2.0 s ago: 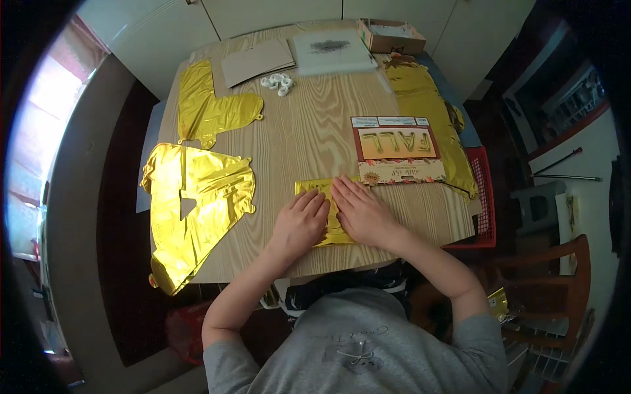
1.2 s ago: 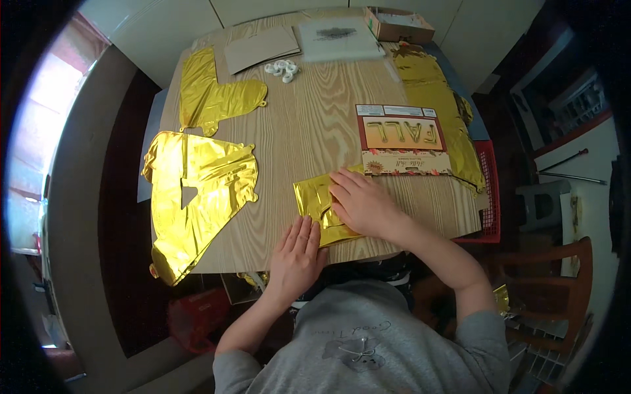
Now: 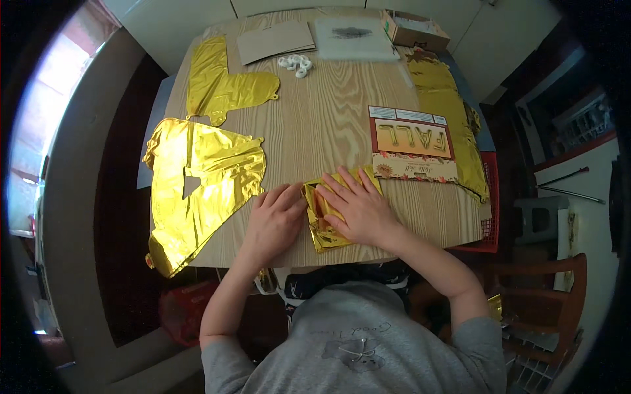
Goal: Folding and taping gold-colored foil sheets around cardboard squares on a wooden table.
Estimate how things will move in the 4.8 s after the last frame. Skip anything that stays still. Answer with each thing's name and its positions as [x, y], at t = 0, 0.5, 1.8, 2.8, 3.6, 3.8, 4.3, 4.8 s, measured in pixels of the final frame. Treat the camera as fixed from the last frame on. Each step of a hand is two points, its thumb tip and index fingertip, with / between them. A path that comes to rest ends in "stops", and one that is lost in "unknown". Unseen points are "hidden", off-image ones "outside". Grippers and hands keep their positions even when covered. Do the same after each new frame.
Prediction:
folded gold foil balloon: [342, 208] [341, 209] [338, 206] [336, 204] [343, 234] [338, 235] [338, 238] [339, 241]
left hand: [298, 215]/[304, 198] [293, 206]/[299, 189] [336, 242]/[312, 188] [343, 252]/[332, 209] [326, 265]/[333, 239] [339, 263]/[352, 239] [333, 264]/[349, 244] [335, 264]/[350, 245]
right hand: [328, 217]/[322, 186] [327, 225]/[317, 198] [325, 221]/[340, 170] [329, 217]/[337, 168] [368, 226]/[358, 206] [368, 227]/[356, 207] [386, 247]/[375, 219] [334, 219]/[318, 203]

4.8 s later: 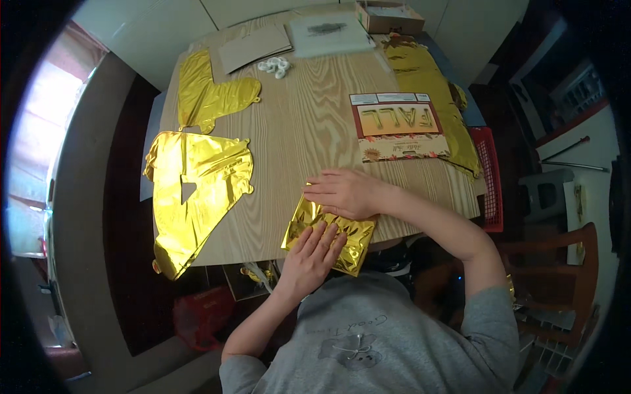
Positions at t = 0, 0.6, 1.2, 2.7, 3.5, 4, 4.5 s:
folded gold foil balloon: [330, 230] [331, 231] [330, 228] [243, 217] [319, 194] stops
cardboard card printed FALL: [398, 126] [398, 126] [398, 126] [366, 209] [325, 181] stops
left hand: [329, 254]/[342, 233] [330, 257]/[344, 234] [328, 255]/[342, 234] [222, 235]/[231, 217] [297, 191]/[314, 190] [293, 187]/[305, 186] [323, 221]/[295, 175]
right hand: [324, 208]/[307, 195] [326, 216]/[304, 200] [347, 224]/[306, 185] [375, 247]/[364, 227] [365, 152]/[366, 133] [340, 191]/[328, 159] [341, 193]/[329, 157]

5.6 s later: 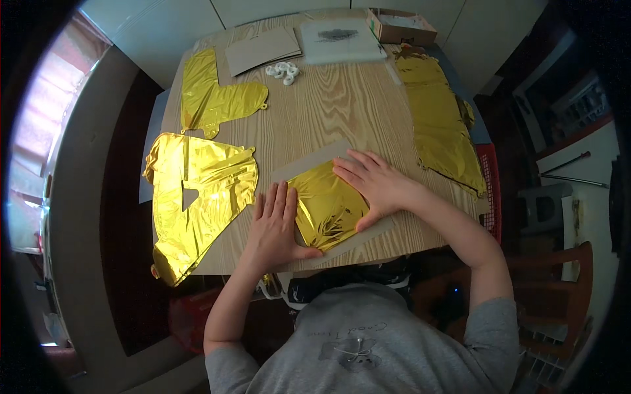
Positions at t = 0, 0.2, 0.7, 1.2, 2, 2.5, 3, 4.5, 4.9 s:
folded gold foil balloon: [325, 206] [324, 205] [324, 208] [320, 212] [280, 203] [313, 209] [318, 215] [312, 190] [319, 182]
cardboard card printed FALL: [330, 201] [330, 201] [330, 201] [327, 199] [285, 192] [320, 199] [326, 206] [319, 183] [325, 174]
clear plastic bag with warning text: hidden hidden hidden hidden [352, 103] [353, 125] [351, 130] [346, 142] [345, 144]
left hand: [320, 254]/[289, 188] [318, 254]/[288, 189] [278, 217]/[270, 203] [293, 222]/[290, 207] [259, 226]/[255, 209] [288, 224]/[285, 207] [294, 229]/[291, 214] [295, 210]/[288, 194] [304, 201]/[298, 189]
right hand: [358, 229]/[339, 166] [358, 230]/[340, 167] [357, 232]/[339, 171] [353, 235]/[334, 170] [341, 136]/[345, 111] [355, 144]/[353, 126] [354, 144]/[358, 140] [350, 154]/[351, 151] [343, 156]/[347, 153]

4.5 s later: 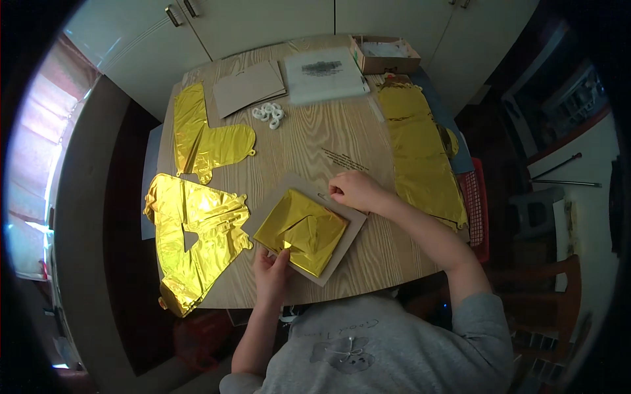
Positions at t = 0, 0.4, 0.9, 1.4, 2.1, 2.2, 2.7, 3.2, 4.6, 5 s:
folded gold foil balloon: [301, 231] [306, 224] [302, 219] [302, 216] [308, 220] [310, 217] [311, 215] [311, 217] [311, 207] [304, 207]
cardboard card printed FALL: [306, 229] [310, 221] [306, 216] [306, 212] [311, 216] [312, 214] [314, 213] [311, 214] [310, 205] [304, 204]
clear plastic bag with warning text: [330, 184] [329, 188] [319, 186] [314, 186] [313, 201] [313, 200] [310, 197] [310, 202] [309, 211] [303, 210]
left hand: [286, 251]/[279, 236] [293, 243]/[288, 231] [293, 240]/[286, 227] [294, 241]/[284, 226] [297, 253]/[296, 249] [299, 252]/[297, 247] [297, 251]/[292, 240] [303, 252]/[300, 240] [309, 245]/[307, 248] [309, 246]/[314, 245]
right hand: [334, 196]/[335, 192] [328, 200]/[331, 196] [323, 204]/[323, 200] [322, 209]/[322, 206] [319, 224]/[321, 222] [320, 226]/[322, 222] [322, 226]/[322, 223] [322, 224]/[323, 221] [319, 242]/[311, 227] [314, 243]/[307, 225]

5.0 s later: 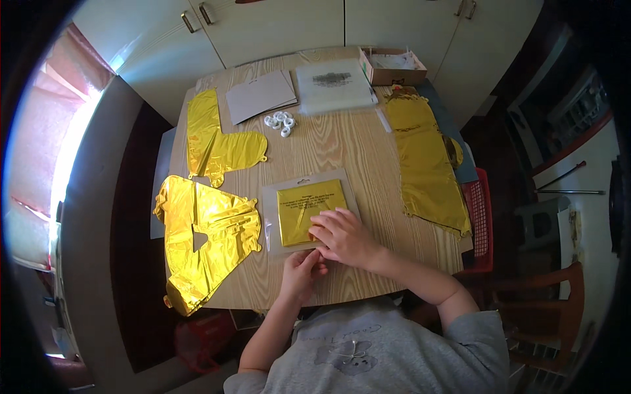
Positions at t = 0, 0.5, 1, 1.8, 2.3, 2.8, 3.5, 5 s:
left hand: [316, 251]/[321, 250] [311, 249]/[319, 248] [302, 256]/[301, 242] [317, 209]/[296, 184] [316, 213]/[288, 186] [272, 205]/[263, 188] [315, 220]/[298, 188] [313, 244]/[315, 227]
right hand: [322, 248]/[315, 230] [318, 243]/[315, 222] [335, 240]/[330, 226] [322, 219]/[328, 182] [323, 229]/[329, 183] [325, 231]/[329, 182] [309, 157]/[306, 148] [375, 243]/[376, 239]

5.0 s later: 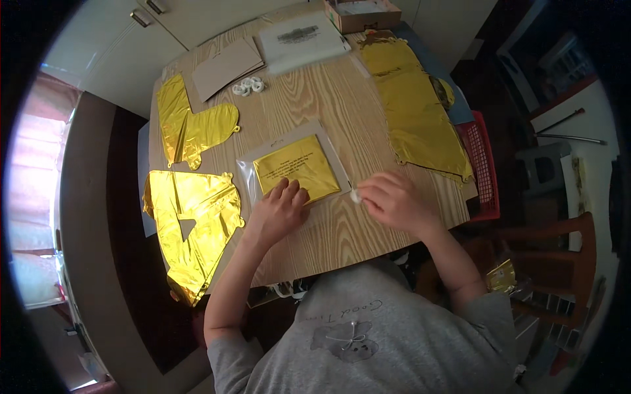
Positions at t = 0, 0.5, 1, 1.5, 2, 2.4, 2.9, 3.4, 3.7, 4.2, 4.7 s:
folded gold foil balloon: [296, 173] [299, 171] [298, 170] [296, 169] [293, 168] [293, 166] [295, 164] stops
cardboard card printed FALL: [294, 169] [297, 168] [297, 167] [295, 166] [292, 164] [292, 163] [294, 160] stops
clear plastic bag with warning text: [296, 177] [298, 175] [297, 174] [296, 173] [293, 171] [293, 170] [295, 169] [294, 166] stops
small white ribbon coil: [356, 196] [351, 207] [351, 207] hidden hidden hidden [351, 208] hidden hidden hidden hidden
left hand: [302, 209]/[301, 190] [299, 204]/[301, 189] [302, 200]/[303, 182] [302, 193]/[303, 182] [300, 197]/[303, 180] [298, 194]/[297, 178] [294, 189]/[296, 177] [292, 189]/[294, 178] [292, 190]/[294, 176] [291, 189]/[293, 177] [290, 189]/[292, 172]
right hand: [367, 199]/[367, 195] [360, 194]/[350, 179] [357, 206]/[361, 194] [333, 216]/[334, 203] [325, 214]/[320, 191] [324, 214]/[317, 189] [355, 215]/[352, 201] [313, 213]/[308, 206] [311, 206]/[306, 187] [307, 231]/[307, 203] [299, 222]/[303, 186]

